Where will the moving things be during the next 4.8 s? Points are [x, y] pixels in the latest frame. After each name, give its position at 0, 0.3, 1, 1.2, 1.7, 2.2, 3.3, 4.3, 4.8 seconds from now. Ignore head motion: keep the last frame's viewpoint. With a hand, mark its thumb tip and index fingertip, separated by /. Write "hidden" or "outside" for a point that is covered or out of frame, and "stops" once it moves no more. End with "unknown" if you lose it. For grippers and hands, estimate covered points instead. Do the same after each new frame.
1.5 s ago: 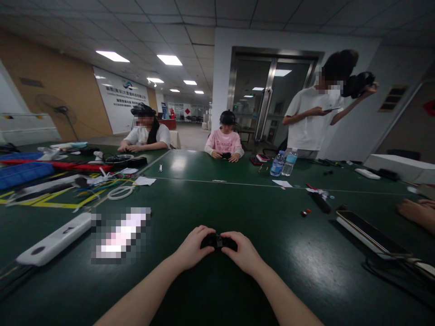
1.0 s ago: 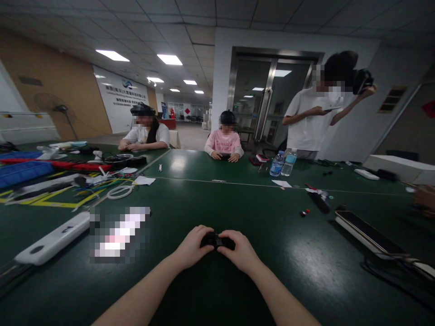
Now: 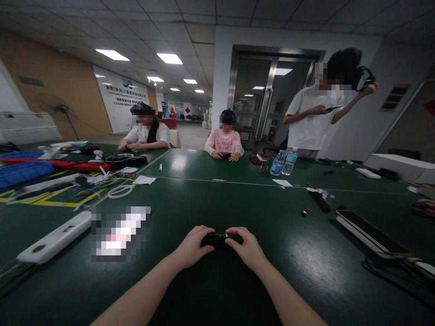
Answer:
small black insert with metal tip: [232, 236] [237, 233] [244, 228] [241, 231] [228, 240] [225, 243] [226, 241] stops
right hand: [228, 240]/[226, 233] [234, 235]/[232, 227] [239, 230]/[238, 222] [236, 233]/[235, 226] [222, 246]/[220, 238] [220, 249]/[217, 241] [223, 248]/[221, 233] stops

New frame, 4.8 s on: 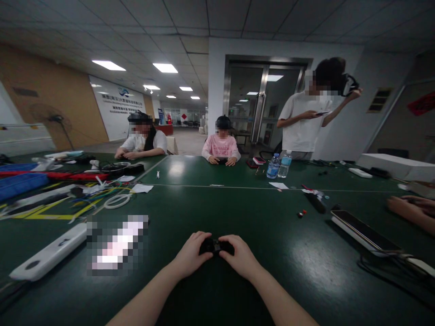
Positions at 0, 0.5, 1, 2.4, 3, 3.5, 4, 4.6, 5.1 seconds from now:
small black insert with metal tip: [225, 246] [223, 247] [223, 247] [240, 232] [234, 240] [223, 248] stops
right hand: [222, 254]/[219, 241] [219, 255]/[217, 242] [219, 254]/[217, 246] [238, 237]/[236, 225] [230, 244]/[228, 236] [219, 254]/[216, 247] stops

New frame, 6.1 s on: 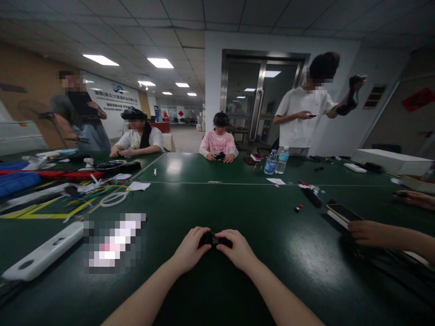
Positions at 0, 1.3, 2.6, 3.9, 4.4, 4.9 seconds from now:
small black insert with metal tip: [221, 241] [226, 237] [232, 234] [223, 240] stops
right hand: [219, 247]/[215, 236] [222, 241]/[219, 233] [228, 236]/[226, 229] [221, 247]/[217, 234] [220, 247]/[217, 236] [217, 249]/[214, 241]

